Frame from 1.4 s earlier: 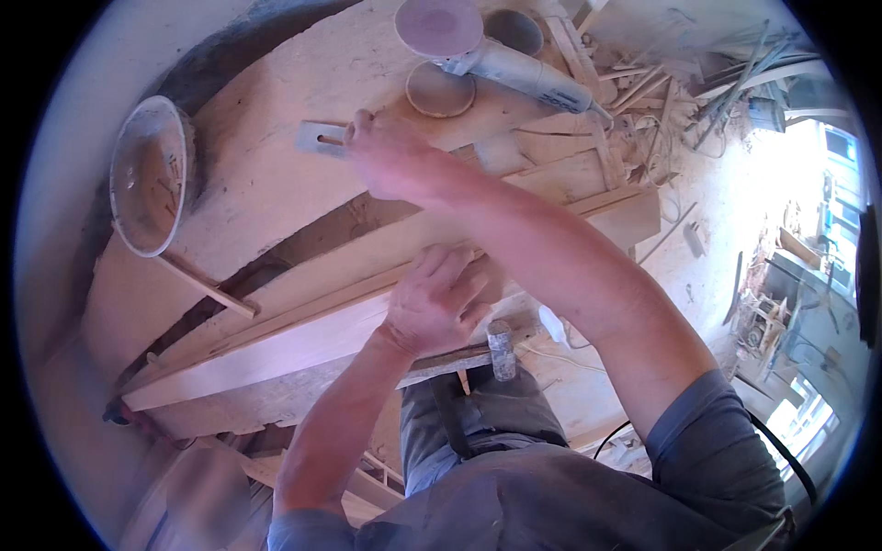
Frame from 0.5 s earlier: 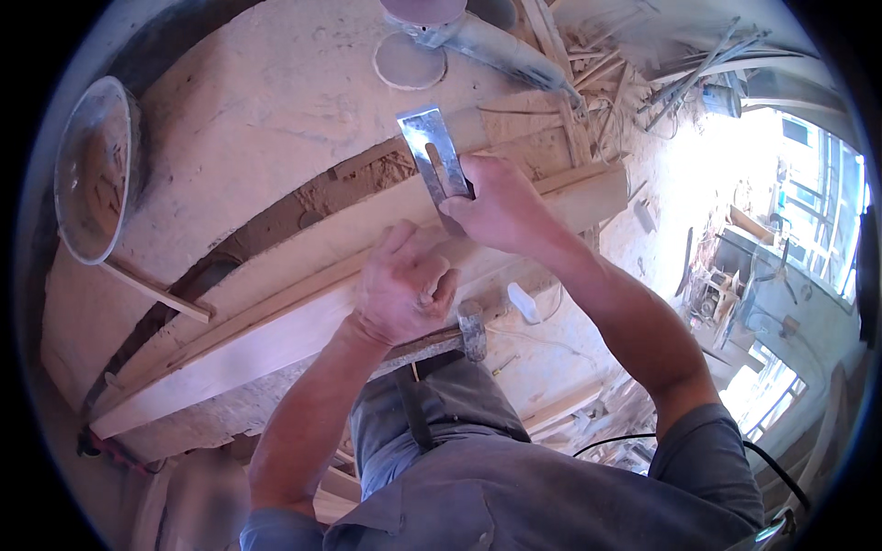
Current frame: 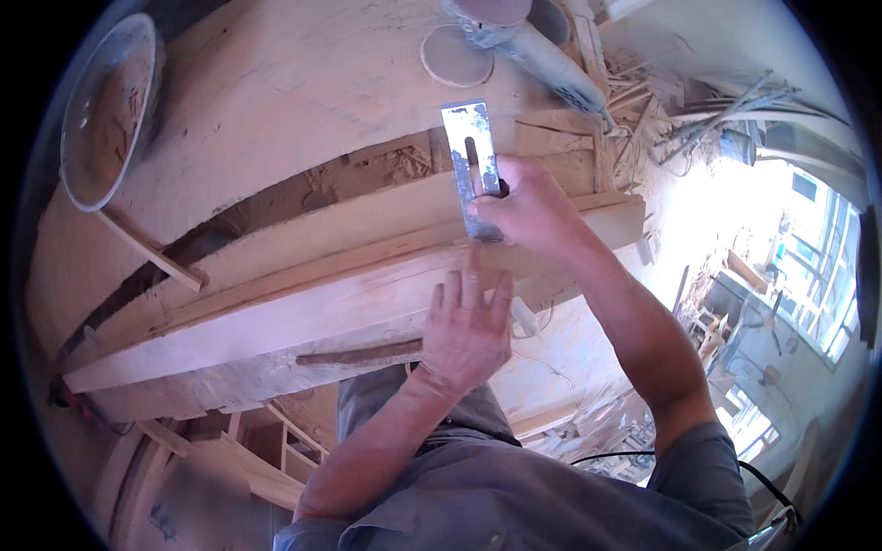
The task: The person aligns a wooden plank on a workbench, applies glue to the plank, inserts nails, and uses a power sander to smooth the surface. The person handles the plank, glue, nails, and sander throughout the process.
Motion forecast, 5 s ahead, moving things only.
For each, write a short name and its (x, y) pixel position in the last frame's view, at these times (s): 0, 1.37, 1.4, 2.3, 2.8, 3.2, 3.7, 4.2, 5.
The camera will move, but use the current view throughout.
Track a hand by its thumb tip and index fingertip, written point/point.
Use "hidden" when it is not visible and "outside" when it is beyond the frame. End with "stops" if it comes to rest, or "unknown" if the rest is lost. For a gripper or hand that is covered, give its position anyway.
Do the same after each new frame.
slotted metal plane blade: (474, 169) (456, 171) (456, 170) (459, 169) (453, 177) (458, 175) (451, 176) (451, 173) (479, 164)
left hand: (494, 307)/(498, 272) (504, 295)/(495, 260) (504, 295)/(495, 261) (504, 292)/(495, 246) (499, 290)/(500, 246) (497, 282)/(497, 247) (496, 282)/(496, 250) (456, 299)/(459, 264) (443, 253)/(463, 210)
right hand: (473, 204)/(482, 194) (451, 195)/(460, 194) (451, 194)/(460, 194) (454, 184)/(456, 186) (450, 195)/(461, 198) (453, 191)/(460, 195) (451, 189)/(456, 188) (448, 196)/(461, 201) (460, 184)/(460, 191)

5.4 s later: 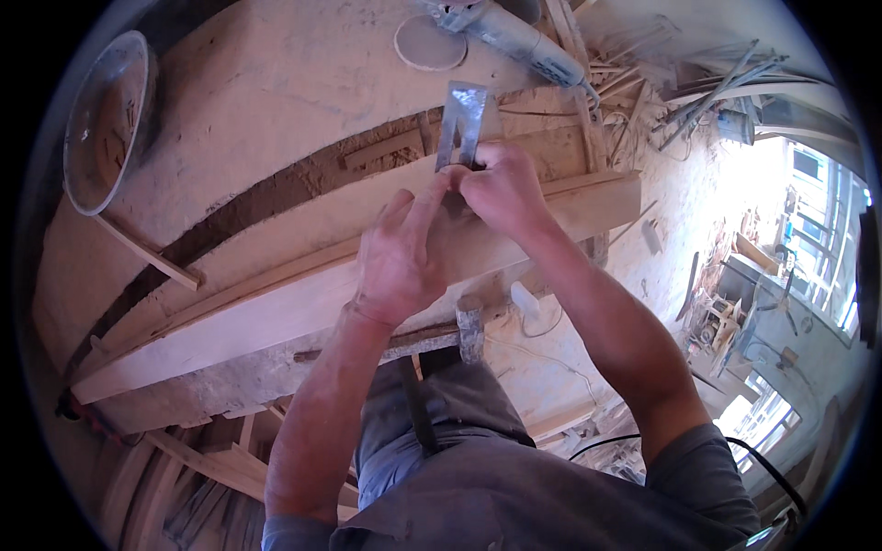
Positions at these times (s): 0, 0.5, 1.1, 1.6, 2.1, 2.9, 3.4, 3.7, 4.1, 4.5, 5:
slotted metal plane blade: (458, 145) (373, 70) (381, 72) (381, 72) (381, 72) (384, 72) (419, 72) (333, 77) (118, 103) (131, 106) (133, 105)
left hand: (431, 232)/(443, 174) (428, 232)/(443, 189) (430, 233)/(451, 187) (435, 234)/(434, 178) (444, 244)/(465, 200) (463, 264)/(468, 246) (473, 260)/(475, 242) (472, 257)/(475, 241) (488, 244)/(496, 226) (504, 237)/(514, 218) (509, 235)/(518, 216)
right hand: (448, 173)/(456, 181) (381, 86)/(388, 82) (472, 209)/(459, 206) (475, 227)/(458, 227) (474, 230)/(461, 225) (414, 123)/(437, 89) (450, 102)/(449, 102) (401, 69)/(401, 91) (158, 80)/(158, 88) (154, 90)/(157, 93) (155, 94)/(154, 97)

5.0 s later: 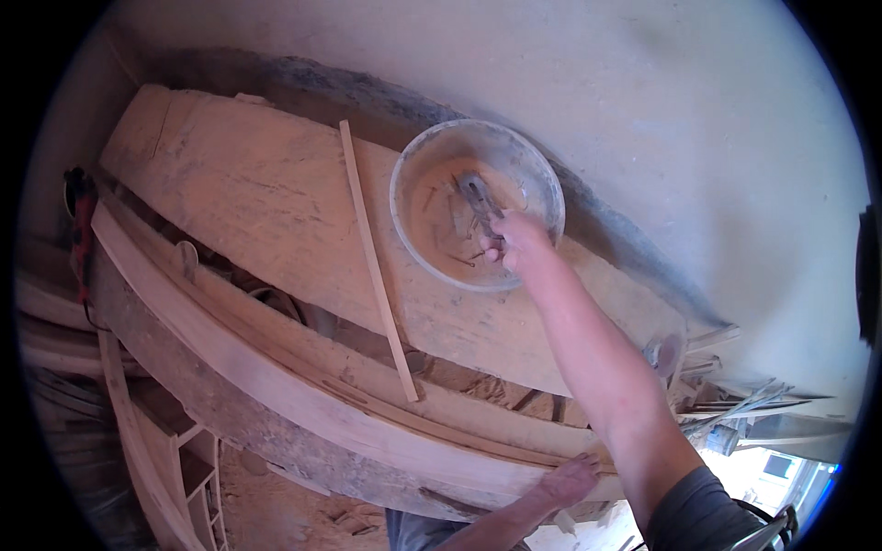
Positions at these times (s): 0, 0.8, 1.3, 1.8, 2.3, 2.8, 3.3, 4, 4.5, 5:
slotted metal plane blade: (484, 209) (554, 281) (621, 507) (582, 504) (584, 504) (615, 419) (602, 360) stops
left hand: (589, 483)/(595, 475) (570, 497)/(580, 481) (568, 476)/(599, 462) (567, 465)/(600, 457) (565, 462)/(600, 454) (559, 460)/(581, 455) (566, 463)/(588, 459) (560, 458)/(582, 455) stops
right hand: (492, 221)/(488, 219) (567, 310)/(557, 301) (612, 528)/(606, 519) (577, 523)/(568, 520) (580, 525)/(570, 522) (619, 437)/(614, 429) (595, 483)/(612, 462) (541, 501)/(582, 475) (531, 508)/(565, 479) (562, 496)/(595, 471)

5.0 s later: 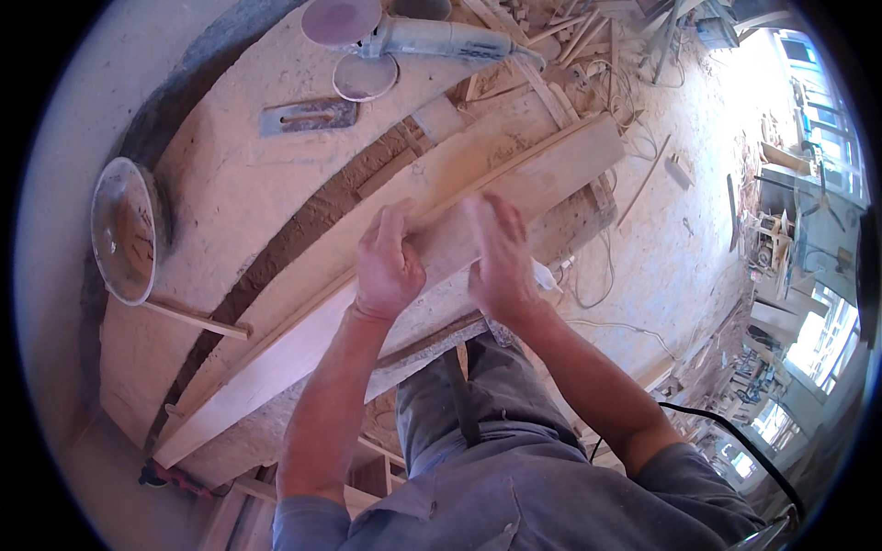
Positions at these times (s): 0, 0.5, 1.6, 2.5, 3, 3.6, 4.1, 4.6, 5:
small white glue bottle: (543, 277) (543, 277) (543, 277) (484, 278) (455, 277) (458, 275) (458, 272) (466, 262) (471, 258)
left hand: (398, 243)/(411, 204) (398, 240)/(413, 202) (399, 239)/(425, 186) stops
right hand: (474, 262)/(464, 204) (470, 221)/(449, 207) (594, 276)/(592, 247) (481, 292)/(487, 279) (453, 277)/(457, 281) (459, 268)/(456, 286) (458, 268)/(463, 281) (457, 250)/(463, 267) (466, 250)/(471, 263)

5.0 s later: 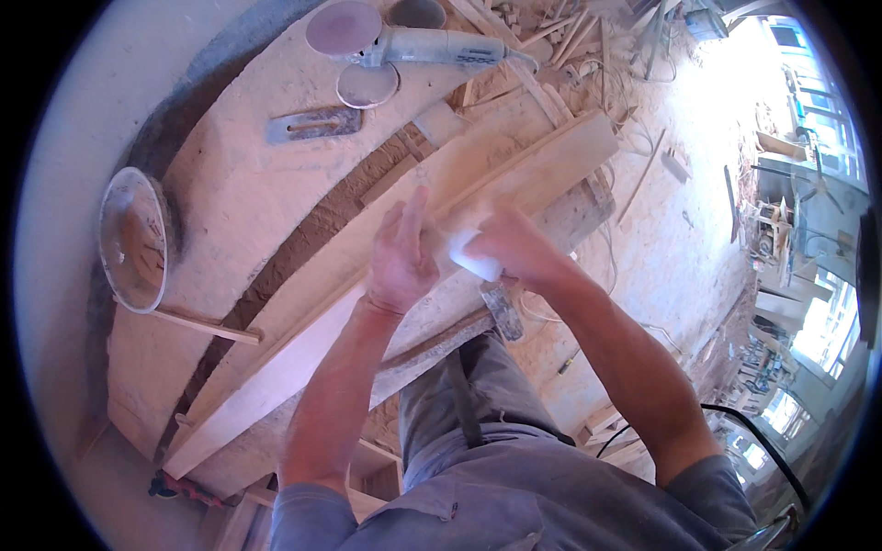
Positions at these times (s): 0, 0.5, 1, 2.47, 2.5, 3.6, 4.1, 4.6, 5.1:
slotted metal plane blade: (314, 125) (314, 125) (314, 125) (314, 125) (314, 125) (613, 223) (602, 224) stops
small white glue bottle: (474, 255) (543, 235) (662, 184) (566, 217) stops
left hand: (410, 238)/(421, 183) (399, 245)/(405, 190) (382, 237)/(381, 191) (431, 252)/(438, 209) (434, 251)/(442, 209) (393, 243)/(419, 209) (384, 242)/(408, 205) stops
right hand: (469, 247)/(474, 260) (543, 233)/(540, 234) (665, 195)/(663, 190) (393, 153)/(387, 143) (373, 146)/(368, 135) (608, 229)/(613, 227) (587, 222)/(590, 219) (585, 222)/(588, 220) (592, 226)/(593, 223)

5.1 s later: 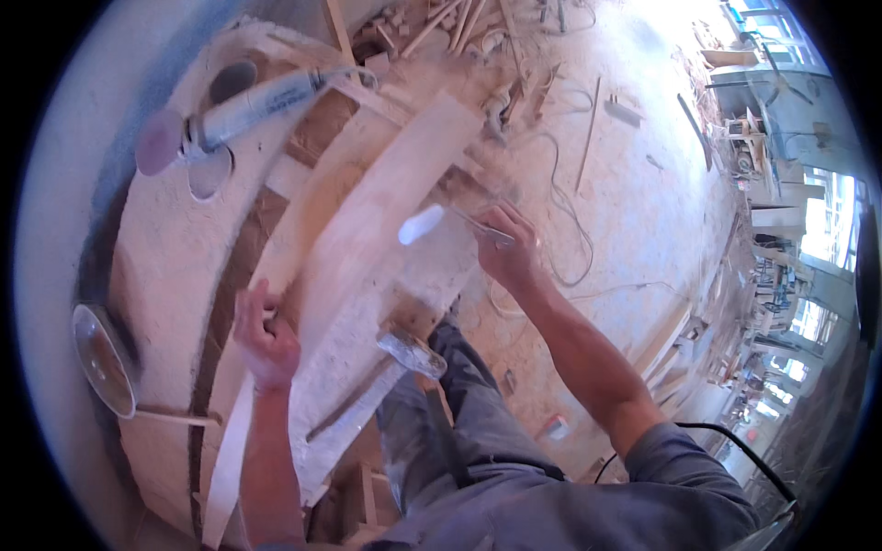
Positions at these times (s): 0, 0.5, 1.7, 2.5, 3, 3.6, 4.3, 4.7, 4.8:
slotted metal plane blade: (482, 226) (491, 209) (501, 239) (420, 278) stops
small white glue bottle: (422, 225) (422, 225) (422, 225) (466, 228) (406, 305) (313, 340) (372, 316) (381, 312) (380, 310)
left hand: (265, 323)/(266, 279) (268, 323)/(267, 278) (271, 324)/(267, 276) (265, 320)/(260, 273) (268, 318)/(265, 270) (291, 318)/(283, 272) (290, 306)/(276, 265) (325, 328)/(276, 270) (326, 330)/(277, 271)
right hand: (488, 231)/(485, 229) (477, 218)/(478, 207) (478, 250)/(475, 257) (464, 249)/(472, 221) (424, 307)/(429, 295) (350, 324)/(363, 325) (403, 309)/(407, 293) (407, 307)/(405, 296) (410, 307)/(405, 291)

